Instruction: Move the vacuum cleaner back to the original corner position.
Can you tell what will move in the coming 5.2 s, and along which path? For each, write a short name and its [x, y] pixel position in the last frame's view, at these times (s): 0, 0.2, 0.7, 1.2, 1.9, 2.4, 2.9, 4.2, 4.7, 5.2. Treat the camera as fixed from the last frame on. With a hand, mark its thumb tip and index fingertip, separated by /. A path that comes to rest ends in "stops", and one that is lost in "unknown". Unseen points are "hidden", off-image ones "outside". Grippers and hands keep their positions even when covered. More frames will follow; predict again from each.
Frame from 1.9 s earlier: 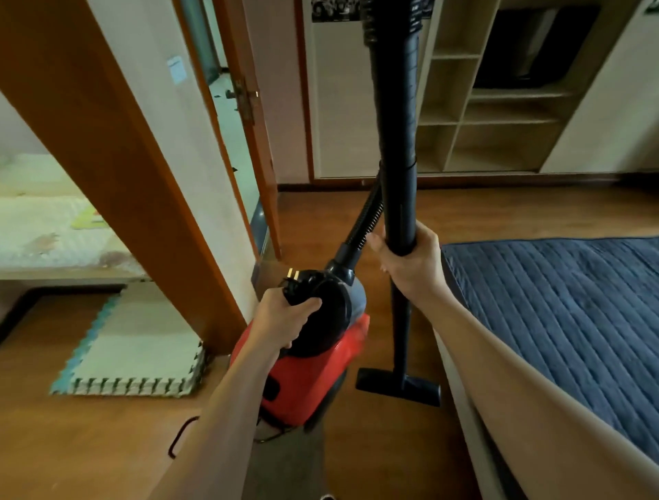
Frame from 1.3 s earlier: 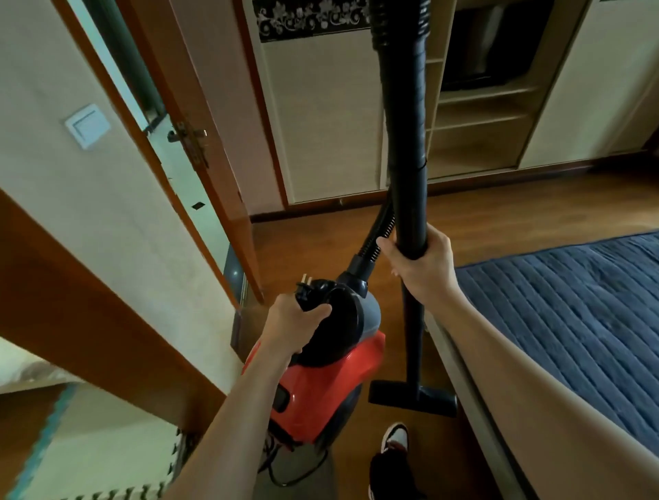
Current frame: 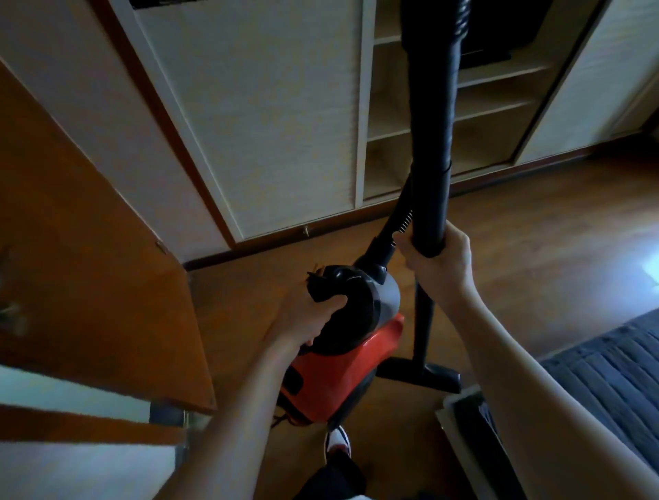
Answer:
red and black canister vacuum cleaner: [343, 348] [332, 282] [382, 184] [461, 113] [526, 72] [573, 55] [658, 51] outside outside outside
black power cord with plug: [278, 420] [279, 343] [342, 224] [415, 134] [486, 93] [532, 70] [621, 70] outside outside outside
left hand: [344, 296]/[332, 313] [344, 246]/[328, 255] [392, 158]/[382, 162] [467, 101]/[464, 102] [538, 69]/[533, 66] [589, 47]/[585, 45] outside outside outside outside
right hand: [397, 238]/[411, 239] [406, 191]/[419, 196] [449, 123]/[459, 119] [525, 71]/[536, 62] [587, 44]/[595, 36] [642, 24]/[641, 38] outside outside outside outside

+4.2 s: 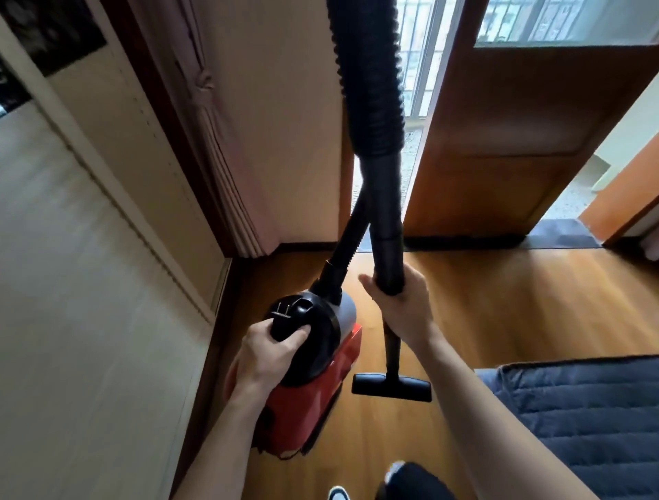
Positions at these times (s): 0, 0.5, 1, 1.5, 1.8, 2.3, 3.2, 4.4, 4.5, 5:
red and black canister vacuum cleaner: [304, 378] [325, 246] [334, 175] [309, 181] [292, 200] [285, 223] [293, 266] [300, 281] stops
black power cord with plug: [285, 457] [319, 294] [323, 198] [307, 209] [289, 223] [280, 256] [270, 293] [274, 302] stops
left hand: [308, 329]/[301, 336] [319, 229]/[317, 235] [323, 163]/[318, 171] [298, 176]/[296, 179] [287, 192]/[284, 199] [282, 222]/[281, 226] [290, 269]/[291, 270] [297, 275]/[297, 280] [297, 275]/[297, 279] [298, 271]/[295, 271]
right hand: [361, 276]/[379, 284] [363, 169]/[374, 180] [352, 117]/[362, 115] [326, 119]/[337, 122] [309, 134]/[318, 137] [295, 161]/[302, 162] [282, 201]/[289, 203] [291, 221]/[295, 221] [291, 220]/[294, 220] [292, 226]/[295, 224]

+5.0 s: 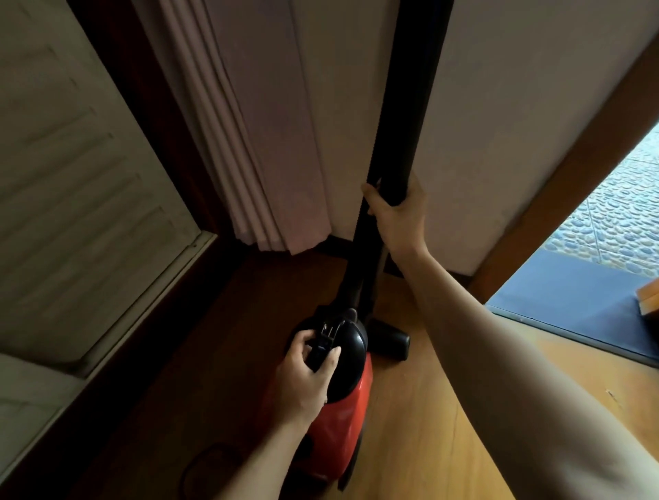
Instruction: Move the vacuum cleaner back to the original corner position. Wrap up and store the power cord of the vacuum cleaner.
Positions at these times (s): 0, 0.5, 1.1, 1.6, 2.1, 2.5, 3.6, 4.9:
black power cord with plug: [204, 454] [202, 464] [211, 456] [197, 447] [220, 361] stops
left hand: [339, 348]/[328, 343] [339, 353]/[331, 355] [332, 348]/[327, 349] [291, 356]/[283, 324] [337, 363]/[321, 343] [341, 349]/[335, 333] [341, 349]/[337, 342] [268, 453]/[278, 396]
right hand: [367, 187]/[379, 186] [369, 180]/[380, 173] [370, 195]/[384, 200] [364, 209]/[376, 218] [366, 209]/[376, 218] [367, 207]/[375, 220] [369, 216]/[377, 229] [378, 402]/[402, 356]

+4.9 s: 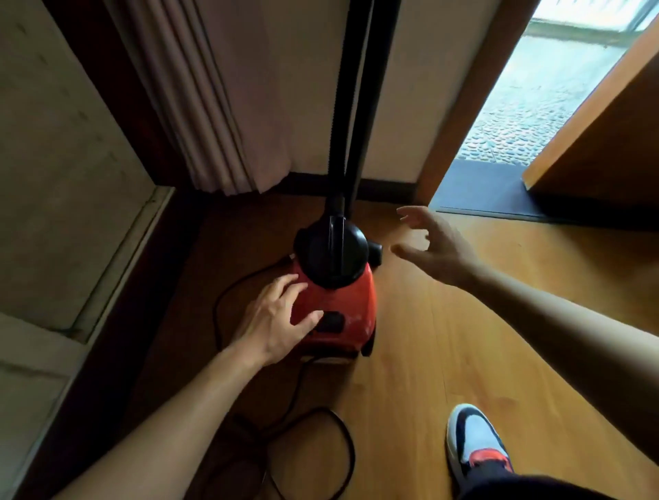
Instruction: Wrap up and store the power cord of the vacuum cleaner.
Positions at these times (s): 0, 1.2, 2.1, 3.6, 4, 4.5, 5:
black power cord with plug: [273, 433] [276, 442] [265, 443] [335, 448] [333, 446] [348, 438] [375, 431]
left hand: [320, 312]/[306, 284] [307, 365]/[300, 362] [284, 363]/[292, 350] [313, 345]/[319, 298] [299, 361]/[316, 300] [300, 366]/[315, 299] [304, 367]/[317, 298]
right hand: [392, 252]/[399, 217] [344, 372]/[344, 350] [273, 385]/[261, 384] [312, 371]/[308, 381] [290, 366]/[284, 391] [326, 367]/[322, 372] [375, 353]/[373, 374]

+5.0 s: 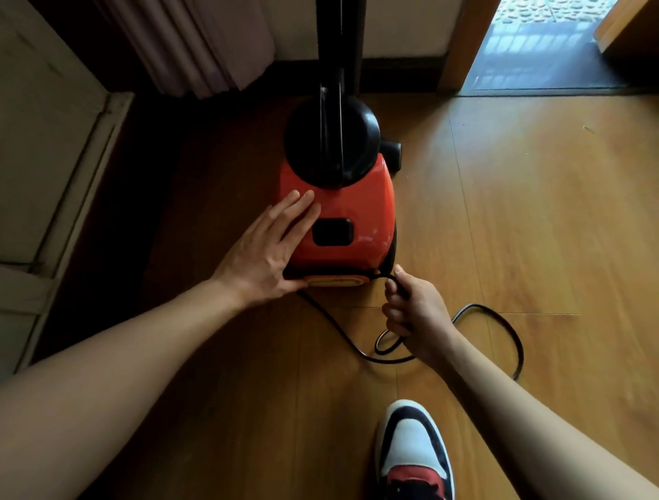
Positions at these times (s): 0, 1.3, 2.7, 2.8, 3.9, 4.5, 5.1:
black power cord with plug: [396, 356] [397, 332] [326, 369] [328, 366] [396, 352] [298, 353] [301, 320]
left hand: [308, 289]/[313, 202] [302, 285]/[312, 206] [299, 283]/[310, 205] [298, 284]/[311, 207] [308, 292]/[319, 206] [313, 260]/[319, 204] [308, 283]/[316, 204]
right hand: [395, 267]/[392, 291] [328, 295]/[329, 311] [289, 287]/[285, 311] [293, 285]/[285, 315] [398, 281]/[387, 286] [333, 276]/[310, 269] [298, 276]/[287, 317]

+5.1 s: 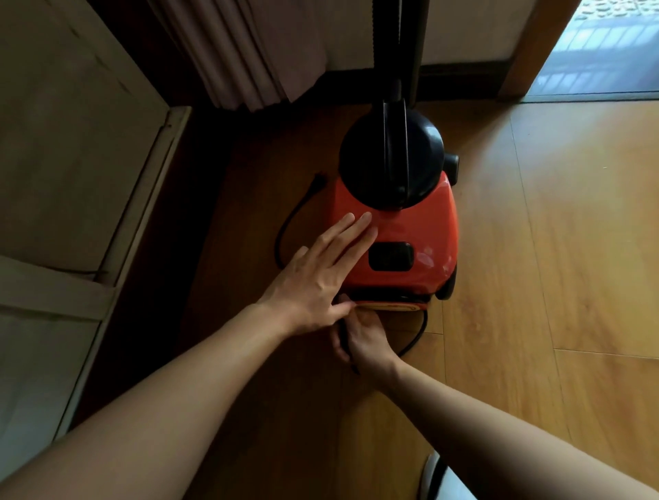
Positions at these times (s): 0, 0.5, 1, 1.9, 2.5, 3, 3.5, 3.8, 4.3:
black power cord with plug: [348, 345] [424, 347] [486, 321] [403, 343] [328, 334] [344, 342] [443, 427] [462, 396] [432, 396]
left hand: [358, 306]/[371, 225] [355, 310]/[370, 227] [355, 312]/[370, 226] [370, 298]/[376, 225] [359, 297]/[372, 224] [349, 302]/[370, 226] [349, 296]/[370, 225] [351, 306]/[371, 225] [370, 285]/[375, 223]
right hand: [346, 297]/[333, 340] [346, 313]/[347, 337] [408, 326]/[424, 349] [413, 315]/[389, 312] [323, 309]/[312, 305] [335, 315]/[332, 336] [422, 336]/[444, 357] [455, 307]/[462, 322] [447, 301]/[416, 299]

